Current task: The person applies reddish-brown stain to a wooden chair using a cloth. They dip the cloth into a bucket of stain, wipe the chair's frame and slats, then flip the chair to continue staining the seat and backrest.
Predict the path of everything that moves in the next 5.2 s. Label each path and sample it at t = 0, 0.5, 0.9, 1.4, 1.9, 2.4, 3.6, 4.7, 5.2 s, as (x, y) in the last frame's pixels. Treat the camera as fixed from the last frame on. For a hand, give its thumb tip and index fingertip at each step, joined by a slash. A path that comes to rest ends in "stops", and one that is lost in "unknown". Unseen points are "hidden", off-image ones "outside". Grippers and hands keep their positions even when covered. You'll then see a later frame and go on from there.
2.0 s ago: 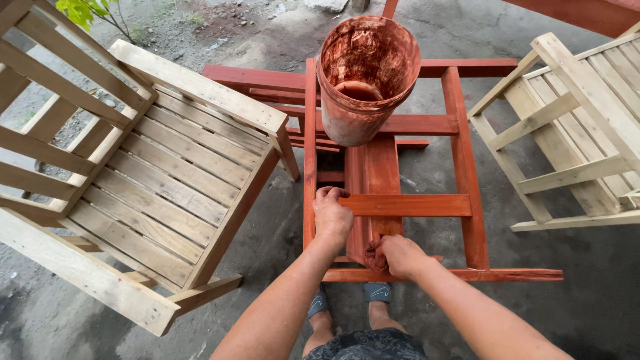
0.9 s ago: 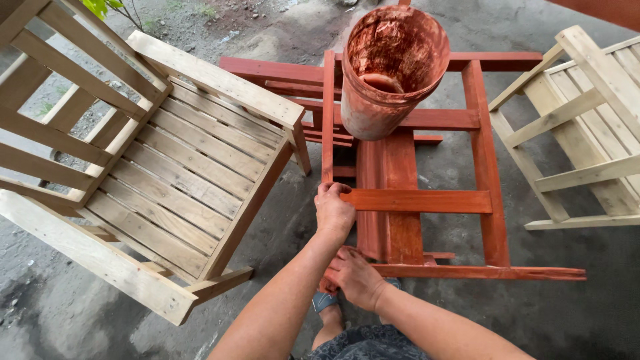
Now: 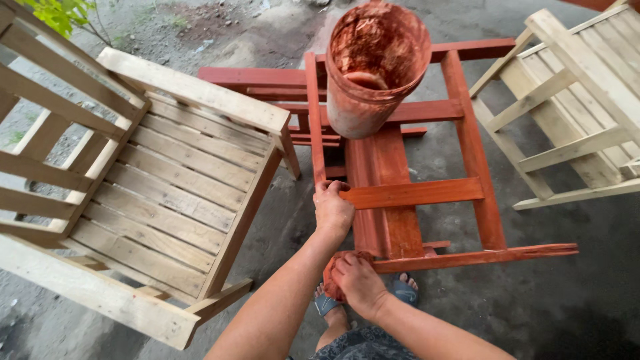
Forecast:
stain-soaked cloth: (338, 272) (379, 278) (437, 269) (502, 263) (555, 257) (556, 242) (476, 184) (382, 232) (394, 246)
left hand: (343, 203)/(346, 190) (375, 212)/(379, 197) (418, 214)/(420, 198) (470, 214)/(465, 198) (501, 222)/(496, 197) (485, 211)/(473, 191) (379, 180)/(374, 164) (344, 174)/(343, 158) (332, 107)/(331, 109)
right hand: (339, 284)/(333, 274) (386, 283)/(379, 275) (444, 277)/(435, 265) (509, 269)/(501, 259) (560, 265)/(556, 252) (553, 250)/(555, 237) (480, 192)/(480, 178) (385, 233)/(378, 220) (408, 245)/(393, 239)

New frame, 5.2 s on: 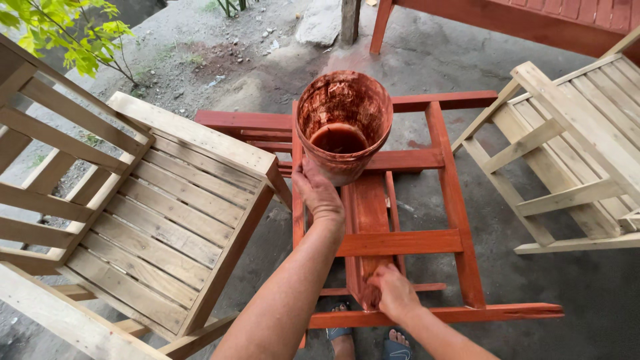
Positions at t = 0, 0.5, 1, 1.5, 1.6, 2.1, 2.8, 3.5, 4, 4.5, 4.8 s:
stain-smeared plastic bucket: (344, 127) (343, 126) (342, 147) (347, 164) (344, 166) (276, 181) (177, 196) (211, 198) (210, 195) (187, 181) (187, 181)
stain-soaked cloth: (371, 294) (382, 236) (363, 142) (353, 167) (349, 171) (282, 184) (194, 193) (215, 187) (204, 190) hidden hidden
left hand: (305, 160)/(308, 160) (336, 156)/(307, 145) (341, 184)/(307, 161) (335, 191)/(312, 173) (333, 190)/(308, 166) (269, 206)/(243, 169) (178, 223)/(167, 197) (203, 221)/(199, 196) (197, 209)/(182, 204) (190, 182)/(171, 168) (224, 167)/(217, 150)
right hand: (385, 295)/(371, 286) (387, 243)/(376, 230) (373, 152)/(361, 125) (373, 172)/(351, 150) (374, 175)/(348, 153) (301, 190)/(276, 165) (191, 202)/(200, 176) (217, 185)/(223, 171) (211, 191)/(215, 177) (204, 189)/(209, 175) (241, 171)/(243, 164)

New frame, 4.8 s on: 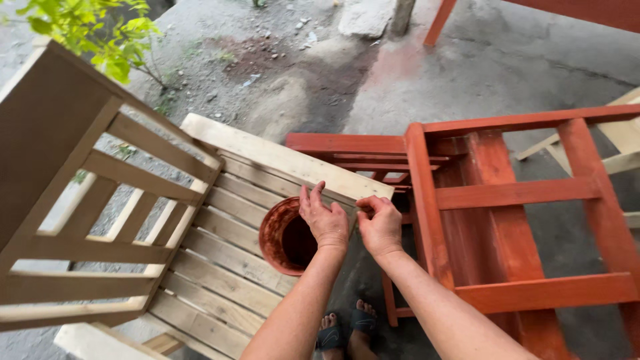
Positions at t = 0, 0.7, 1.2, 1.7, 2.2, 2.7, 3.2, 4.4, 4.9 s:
red-stained wooden armchair: (495, 230) (495, 230) (480, 245) (470, 238) (472, 235) (500, 241) (510, 246) (539, 246) (567, 246)
left hand: (332, 204)/(322, 183) (410, 192)/(400, 187) (400, 173)/(417, 191) (397, 169)/(412, 179) (407, 165)/(421, 185) (467, 155)/(452, 189) (552, 139)/(508, 176) outside/(619, 165) outside
right hand: (359, 211)/(360, 203) (420, 214)/(426, 206) (415, 227)/(436, 222) (410, 231)/(433, 226) (416, 230)/(431, 226) (463, 219)/(479, 225) (532, 222)/(551, 222) outside outside

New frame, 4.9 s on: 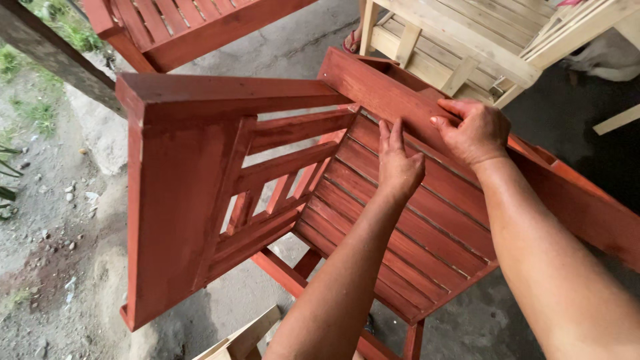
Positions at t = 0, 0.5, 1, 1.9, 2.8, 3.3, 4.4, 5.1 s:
red-stained wooden armchair: (390, 215) (401, 195) (394, 196) (405, 199) (403, 201) (412, 212) (392, 212) (366, 186)
left hand: (417, 157)/(394, 118) (393, 221)/(381, 189) (349, 226)/(350, 197) (348, 246)/(351, 218) (340, 319)/(341, 291) (337, 326)/(338, 297) (313, 302)/(309, 282) outside
right hand: (433, 119)/(443, 102) (454, 90)/(456, 71) (428, 106)/(440, 85) (388, 153)/(418, 113) (347, 288)/(341, 292) (341, 301)/(341, 308) (313, 280)/(323, 266) outside

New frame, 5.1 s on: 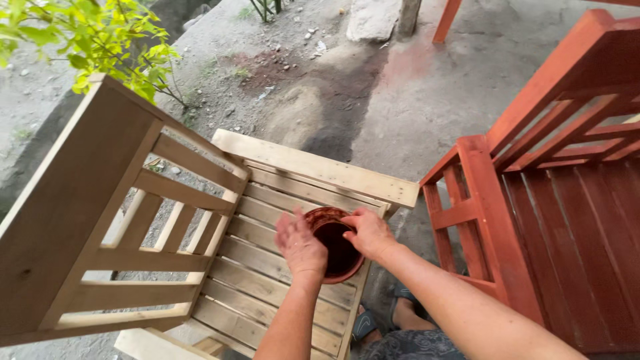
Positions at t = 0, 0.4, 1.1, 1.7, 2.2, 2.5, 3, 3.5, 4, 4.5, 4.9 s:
stain-smeared plastic bucket: (331, 245) (339, 244) (403, 255) (457, 273) (494, 289) (528, 290) (620, 261) (631, 279) (619, 282) (619, 285) (599, 277)
left hand: (313, 238)/(297, 210) (313, 252)/(308, 235) (362, 239)/(363, 232) (411, 234)/(410, 225) (446, 238)/(441, 234) (475, 230)/(467, 225) (544, 204)/(531, 196) (553, 222)/(539, 215) (544, 224)/(532, 218) (542, 224)/(529, 220) (533, 223)/(519, 219)
right hand: (346, 236)/(343, 221) (351, 237)/(345, 231) (369, 254)/(371, 240) (397, 238)/(391, 230) (428, 286)/(426, 278) (431, 276)/(427, 268) (478, 244)/(465, 243) (484, 225)/(467, 224) (482, 230)/(473, 226) (489, 237)/(472, 227) (497, 257)/(482, 238)

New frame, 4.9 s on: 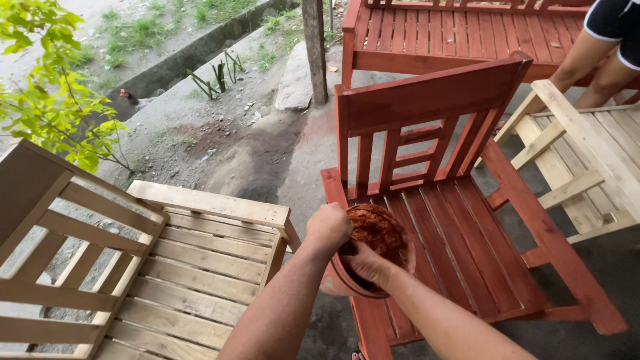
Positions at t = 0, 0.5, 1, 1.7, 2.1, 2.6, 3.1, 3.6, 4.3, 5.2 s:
stain-smeared plastic bucket: (370, 250) (373, 267) (386, 256) (463, 220) (470, 215) (467, 210) (491, 200) (544, 157) (523, 145) (532, 143)
stain-soaked cloth: hidden hidden hidden hidden hidden hidden hidden hidden (508, 138) (520, 133)
left hand: (343, 223)/(340, 223) (349, 233)/(347, 233) (360, 228)/(357, 225) (436, 203)/(429, 205) (440, 194)/(434, 195) (441, 190)/(435, 190) (465, 180)/(459, 180) (506, 147)/(499, 147) (487, 137)/(481, 134) (504, 132)/(487, 121)
right hand: (332, 253)/(327, 243) (334, 243)/(324, 241) (341, 240)/(341, 241) (431, 232)/(420, 228) (420, 223)/(420, 227) (423, 204)/(419, 204) (442, 181)/(430, 183) (487, 158)/(475, 166) (499, 145)/(503, 137) (512, 135)/(517, 126)

